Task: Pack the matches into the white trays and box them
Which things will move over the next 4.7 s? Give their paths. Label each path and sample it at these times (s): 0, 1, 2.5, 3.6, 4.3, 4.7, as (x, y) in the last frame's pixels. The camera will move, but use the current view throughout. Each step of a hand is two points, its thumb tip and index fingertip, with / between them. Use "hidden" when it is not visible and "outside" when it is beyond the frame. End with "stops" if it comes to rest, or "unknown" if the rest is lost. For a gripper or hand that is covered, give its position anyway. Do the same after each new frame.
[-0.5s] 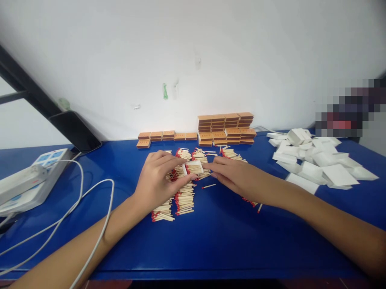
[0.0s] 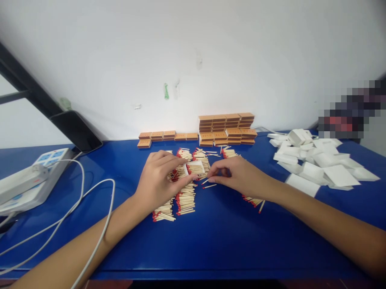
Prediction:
white matchbox tray: (195, 169) (203, 178) (192, 166) (195, 165) stops
left hand: (197, 176)/(188, 163) (206, 190)/(199, 170) (195, 175)/(186, 162) stops
right hand: (209, 179)/(210, 182) (209, 172)/(212, 177) (213, 181)/(219, 185) (216, 170)/(217, 173) (213, 183)/(215, 186) (214, 181)/(215, 186)

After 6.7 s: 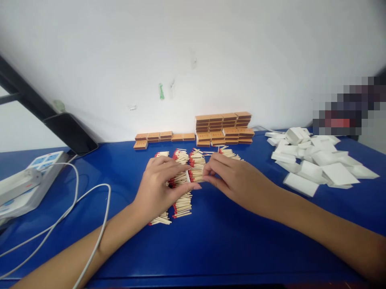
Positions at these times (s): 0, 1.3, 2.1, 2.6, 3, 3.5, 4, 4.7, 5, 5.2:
white matchbox tray: (195, 176) (189, 165) (190, 169) (200, 180) (200, 180) (200, 181) (199, 181) (201, 182) (193, 169) (191, 166)
red-tipped match: hidden (204, 183) (206, 173) (199, 172) (199, 172) hidden hidden hidden hidden hidden
left hand: (201, 188)/(192, 170) (192, 174)/(182, 162) (194, 179)/(185, 165) (202, 195)/(197, 173) (204, 194)/(198, 173) (203, 195)/(199, 173) (204, 195)/(198, 174) (205, 197)/(199, 175) (196, 178)/(187, 164) (192, 173)/(183, 162)
right hand: (205, 174)/(208, 178) (208, 180)/(212, 183) (216, 169)/(220, 174) (207, 175)/(211, 178) (204, 176)/(209, 177) (206, 178)/(209, 180) (204, 181)/(208, 182) (204, 176)/(208, 178) (208, 169)/(212, 173) (206, 180)/(208, 180)

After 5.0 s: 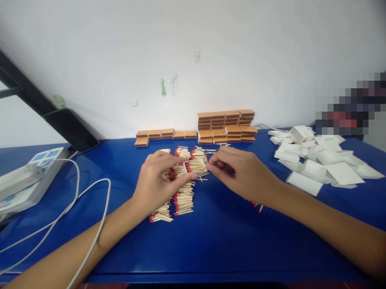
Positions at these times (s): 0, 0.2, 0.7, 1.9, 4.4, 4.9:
white matchbox tray: (195, 167) (192, 163) (194, 165) (194, 167) (199, 175) (199, 176)
left hand: (198, 176)/(189, 162) (194, 171)/(185, 159) (195, 174)/(187, 161) (198, 176)/(188, 162) (204, 189)/(195, 169) (203, 189)/(194, 170)
right hand: (210, 167)/(214, 171) (207, 178)/(210, 178) (209, 176)/(211, 180) (214, 173)/(217, 177) unknown

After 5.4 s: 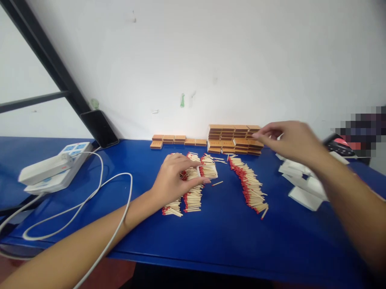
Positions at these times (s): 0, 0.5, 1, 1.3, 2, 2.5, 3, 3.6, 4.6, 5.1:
white matchbox tray: (208, 171) (209, 171) (199, 161) (203, 164) (205, 165) (206, 170) (203, 179) (204, 175) (196, 145) (194, 137)
orange matchbox sleeve: (241, 142) (241, 142) (232, 179) (232, 192) (222, 166) (208, 170) (204, 179) (205, 174) (197, 145) (194, 137)
left hand: (212, 183)/(204, 167) (212, 182)/(204, 167) (203, 169)/(195, 158) (206, 172)/(198, 160) (206, 174)/(200, 162) (211, 185)/(203, 165) (213, 205)/(204, 166) (207, 170)/(215, 158) (171, 144)/(171, 143) (179, 152)/(190, 144)

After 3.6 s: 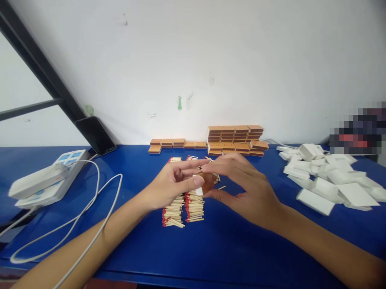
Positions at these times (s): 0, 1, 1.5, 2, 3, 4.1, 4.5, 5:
white matchbox tray: (203, 184) (193, 149) (191, 140) stops
orange matchbox sleeve: (205, 182) (194, 149) (191, 140) stops
white matchbox tray: hidden hidden hidden (307, 164) (289, 170) (212, 168) (205, 164) (205, 166)
left hand: (207, 178)/(215, 163) (168, 149)/(168, 148) (176, 158)/(188, 148) (198, 182)/(201, 172) (195, 172)/(196, 161) (206, 179)/(200, 161) (199, 172)/(194, 160) (198, 173)/(194, 161)
right hand: (204, 191)/(200, 172) (190, 142)/(193, 138) (249, 144)/(255, 152) (177, 230)/(172, 166) (281, 173)/(284, 163) (210, 177)/(215, 170) (227, 157)/(227, 156) (228, 162)/(231, 167)

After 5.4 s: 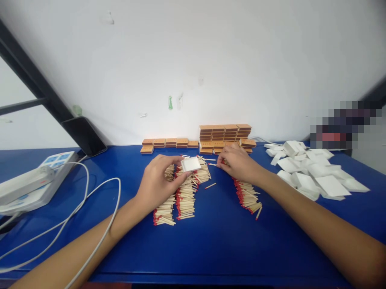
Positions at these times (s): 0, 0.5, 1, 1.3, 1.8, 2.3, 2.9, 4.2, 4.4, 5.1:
white matchbox tray: (191, 164) (194, 169) (191, 167) (191, 167) (194, 170) (191, 168) (183, 164) (186, 165) stops
red-tipped match: (212, 165) (197, 169) hidden hidden hidden hidden hidden hidden hidden hidden
red-tipped match: (210, 159) (210, 159) (210, 159) (209, 160) (195, 170) hidden hidden hidden hidden hidden
left hand: (188, 172)/(184, 161) (192, 179)/(188, 166) (190, 176)/(186, 164) (189, 175)/(185, 163) (191, 179)/(188, 166) (191, 179)/(187, 165) (186, 173)/(183, 160) stops
right hand: (218, 163)/(220, 166) (204, 166)/(205, 171) (213, 156)/(214, 156) (214, 158)/(218, 162) (203, 163)/(206, 169) (203, 159)/(203, 163) (201, 157)/(201, 159) (213, 178)/(211, 184) (214, 178)/(210, 185) (218, 184)/(219, 188)

